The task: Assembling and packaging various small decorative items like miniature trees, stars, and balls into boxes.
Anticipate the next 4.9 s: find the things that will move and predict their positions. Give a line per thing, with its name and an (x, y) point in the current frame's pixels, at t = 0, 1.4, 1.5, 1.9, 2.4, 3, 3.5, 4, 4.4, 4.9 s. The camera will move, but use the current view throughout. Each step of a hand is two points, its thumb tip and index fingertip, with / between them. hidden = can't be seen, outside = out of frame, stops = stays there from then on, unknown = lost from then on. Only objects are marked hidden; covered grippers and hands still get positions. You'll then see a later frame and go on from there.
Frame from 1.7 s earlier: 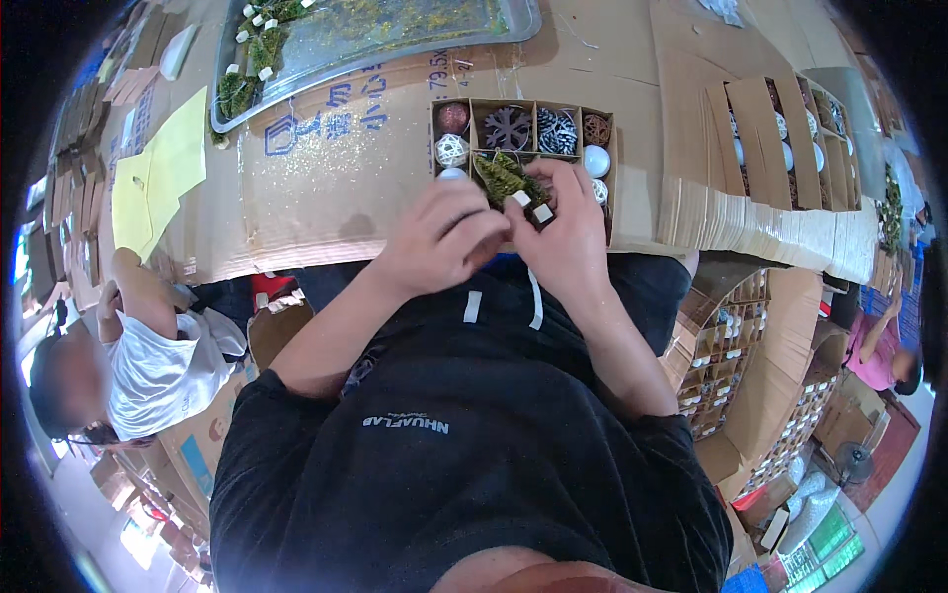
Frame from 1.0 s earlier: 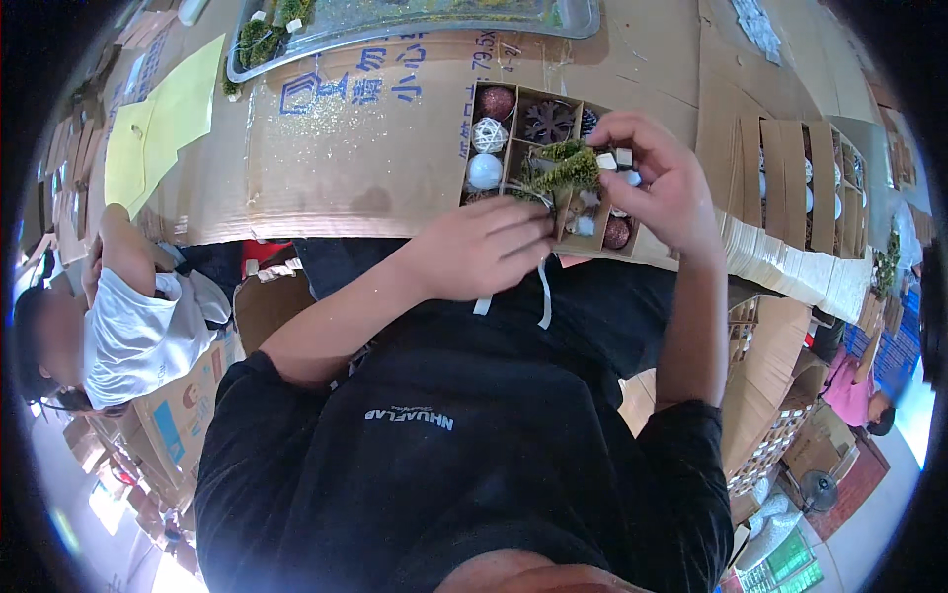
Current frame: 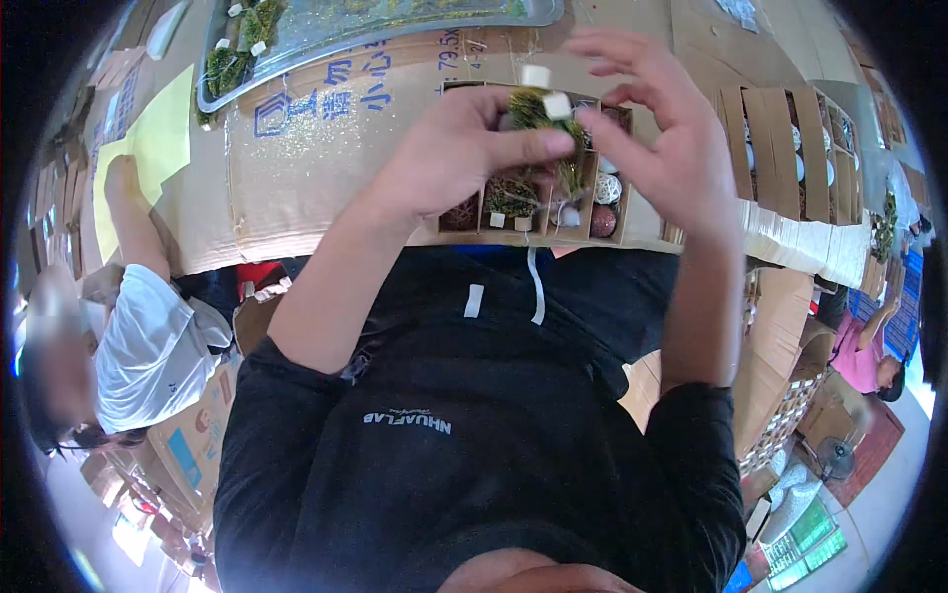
pair of miniature green trees: (545, 130) (544, 135) (554, 137) (544, 140) (540, 127) (676, 257) (564, 196) (501, 197) (495, 188) (516, 199)
left hand: (564, 137)/(559, 128) (505, 91)/(556, 113) (509, 92)/(563, 115) (505, 94)/(559, 119) (494, 106)/(523, 108) (643, 248)/(650, 94) (560, 122)/(592, 159) (489, 144)/(526, 158) (459, 149)/(518, 141) (524, 178)/(533, 151)
right hand: (590, 122)/(589, 76) (573, 190)/(579, 182) (580, 202)/(580, 195) (551, 215)/(579, 208) (603, 182)/(620, 124) (702, 149)/(669, 57) (670, 142)/(668, 45) (505, 243)/(521, 211) (503, 239)/(517, 216) (516, 294)/(525, 261)

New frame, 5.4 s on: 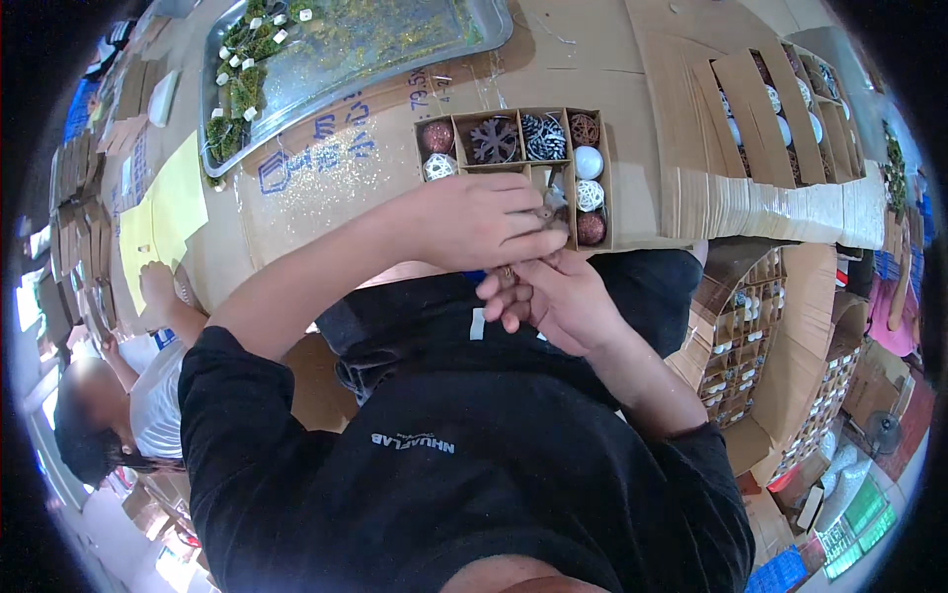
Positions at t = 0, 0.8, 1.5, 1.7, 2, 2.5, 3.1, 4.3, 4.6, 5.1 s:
clear plastic lid: hidden hidden (857, 87) (851, 84) (864, 95) (580, 227) (530, 168) (530, 177) (520, 189) (522, 188)
left hand: (512, 243)/(545, 231) (477, 280)/(514, 205) (481, 264)/(516, 201) (482, 258)/(513, 199) (485, 267)/(517, 205) (519, 241)/(475, 97) (356, 197)/(358, 154) (414, 135)/(368, 84) (448, 207)/(416, 180) (443, 212)/(422, 184)
right hand: (521, 247)/(491, 260) (767, 145)/(782, 130) (867, 107)/(873, 102) (853, 110)/(854, 108) unknown

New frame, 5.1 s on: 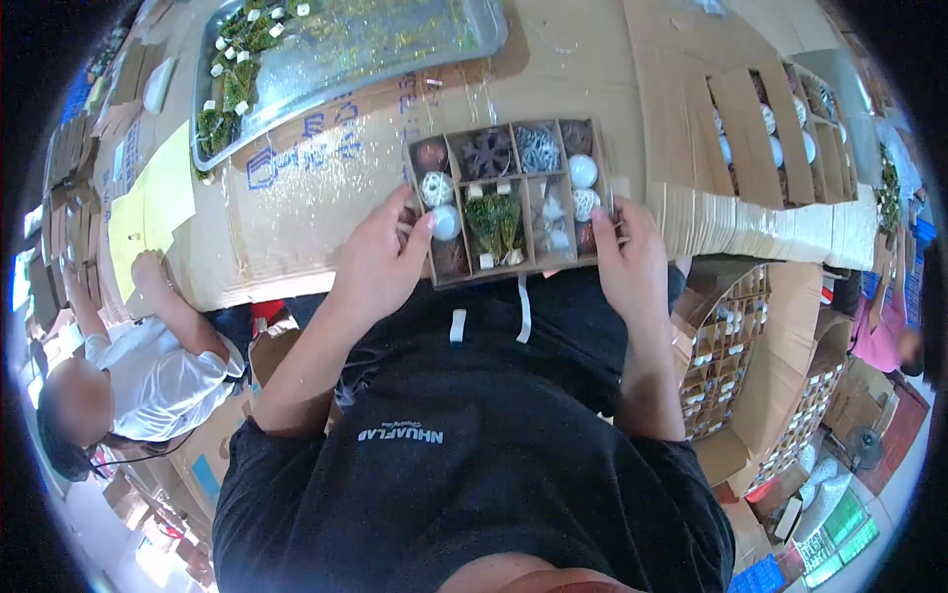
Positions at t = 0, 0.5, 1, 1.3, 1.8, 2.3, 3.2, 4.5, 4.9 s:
divided cardboard ornament box: (507, 199) (507, 199) (507, 199) (507, 199) (507, 199) (507, 199) (499, 197) (115, 195) (115, 195)
clear plastic lid: (507, 199) (403, 166) (261, 339) (278, 288) (302, 282) (483, 211) (486, 200) (115, 195) (115, 195)
small white sachet: hidden hidden outside (544, 119) (540, 199) (551, 205) (539, 214) hidden hidden
divided cardboard ornament box: (824, 129) (824, 129) (824, 129) (824, 129) (824, 129) (824, 129) (824, 129) (824, 129) (804, 136)
left hand: (427, 219)/(409, 189) (326, 218)/(348, 198) (334, 267)/(397, 246) (327, 259)/(387, 234) (334, 247)/(394, 235) (373, 227)/(383, 189) (429, 208)/(413, 195) (290, 189)/(257, 152) (323, 188)/(321, 159)
right hand: (598, 211)/(611, 203) outside outside (576, 103)/(584, 105) (520, 219)/(535, 226) (602, 172)/(582, 168) (595, 195)/(601, 189) (786, 211)/(817, 210) (818, 219)/(825, 189)

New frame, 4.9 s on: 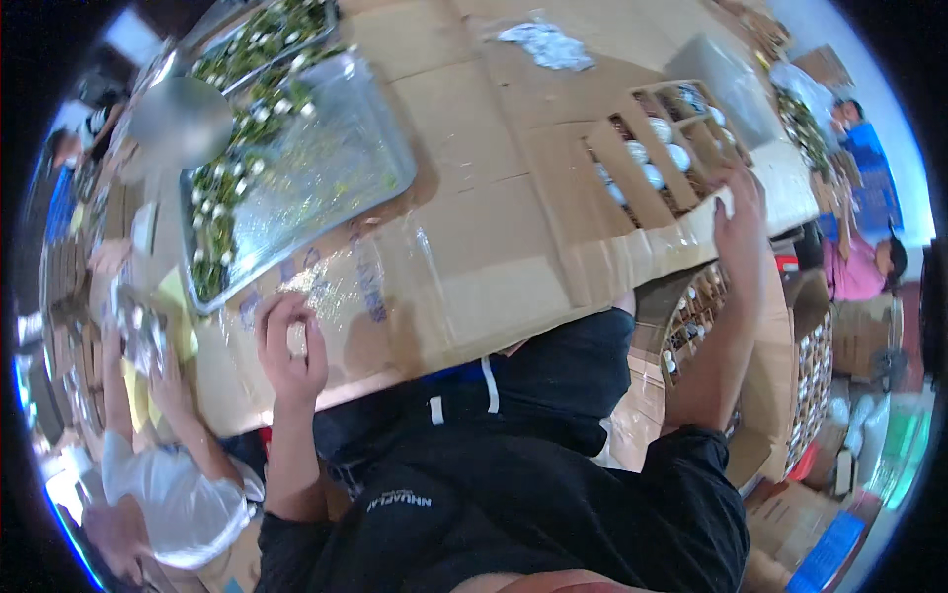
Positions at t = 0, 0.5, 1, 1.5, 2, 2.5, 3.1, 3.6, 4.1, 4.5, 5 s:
divided cardboard ornament box: (692, 141) (541, 236) (451, 287) stops
pair of miniature green trees: hidden hidden hidden hidden (329, 32) (266, 104) (385, 238) (425, 287) (467, 296) (460, 319) (422, 319)
left hand: (310, 317)/(304, 294) (288, 355)/(284, 342) (297, 352)/(286, 340) (303, 354)/(292, 344) (306, 354)/(297, 344) (303, 351)/(297, 346) (430, 232)/(421, 212) (453, 287)/(446, 272) (479, 315)/(442, 255) (468, 351)/(454, 306) (411, 374)/(395, 333)
right hand: (727, 207)/(723, 177) (575, 328)/(549, 316) (330, 274)/(331, 257) (215, 152)/(220, 158) (274, 73)/(291, 71) (273, 63)/(273, 67) (389, 199)/(392, 202) (480, 336)/(464, 315) (473, 253)/(464, 249) (451, 291)/(445, 285) (387, 122)/(392, 119)

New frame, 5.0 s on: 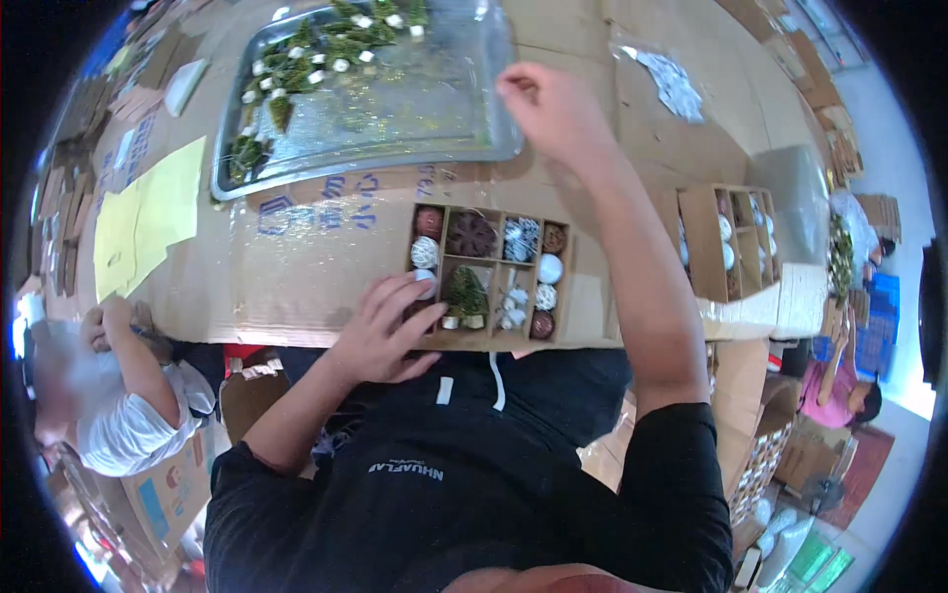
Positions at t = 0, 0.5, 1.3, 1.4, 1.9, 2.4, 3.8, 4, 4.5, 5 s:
bunch of miniature green trees: hidden hidden outside outside (437, 9) (413, 31) (408, 69) (422, 115) (532, 180) (529, 321)
miniature green tree: hidden hidden hidden hidden hidden hidden hidden hidden (491, 198) (479, 245)
left hand: (427, 347)/(432, 303) (334, 269)/(304, 232) (346, 270)/(331, 233) (345, 271)/(330, 234) (344, 269)/(330, 234) (343, 268)/(332, 235) (333, 223)/(296, 187) (433, 134)/(387, 69) (502, 235)/(475, 144) (552, 347)/(551, 331)
right hand: (512, 86)/(513, 84) outside outside outside (409, 56)/(431, 49) (433, 21)/(431, 30) outside/(402, 10) outside/(442, 6) (561, 147)/(553, 152) (590, 282)/(592, 268)

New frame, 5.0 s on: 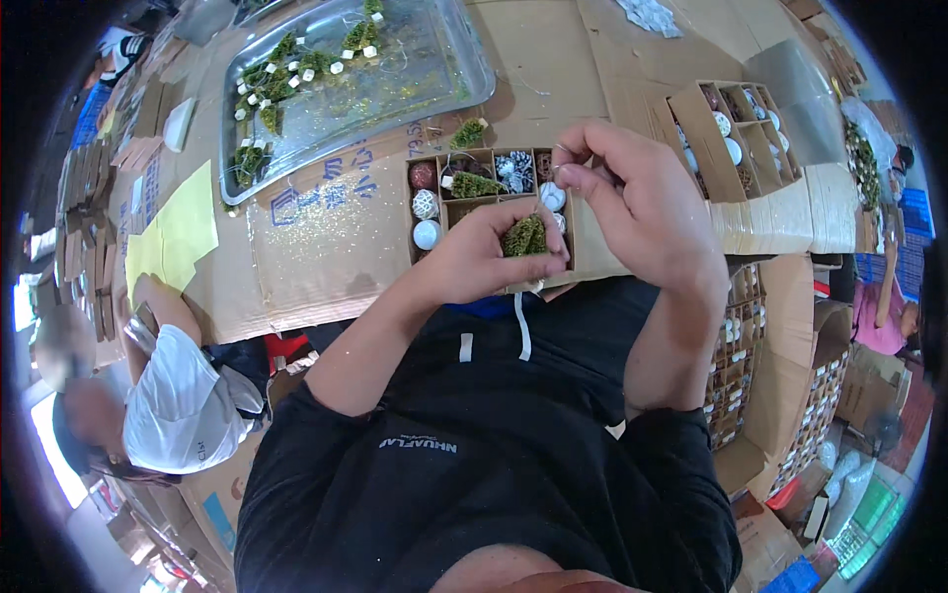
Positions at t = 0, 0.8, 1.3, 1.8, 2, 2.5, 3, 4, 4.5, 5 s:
bunch of miniature green trees: (524, 237) (533, 249) (498, 259) (475, 223) (475, 219) (473, 210) (469, 211) (465, 223) stops
miniature green tree: (472, 185) (472, 185) (472, 185) (472, 185) (472, 185) (472, 185) (467, 177) (446, 84) stops
left hand: (561, 266)/(557, 250) (544, 252)/(549, 221) (489, 258)/(523, 210) (477, 289)/(540, 278) (470, 290)/(540, 263) (455, 300)/(499, 237) (462, 288)/(491, 235) (411, 237)/(410, 199) (390, 269)/(387, 248) (410, 270)/(404, 248)
right hand: (571, 178)/(569, 164) (540, 284)/(547, 283) (510, 256)/(497, 293) (473, 297)/(467, 322) (475, 284)/(469, 307) (484, 263)/(474, 286) (500, 187)/(513, 180) (641, 161)/(647, 153) (671, 32)/(681, 35) (655, 19)/(660, 17)

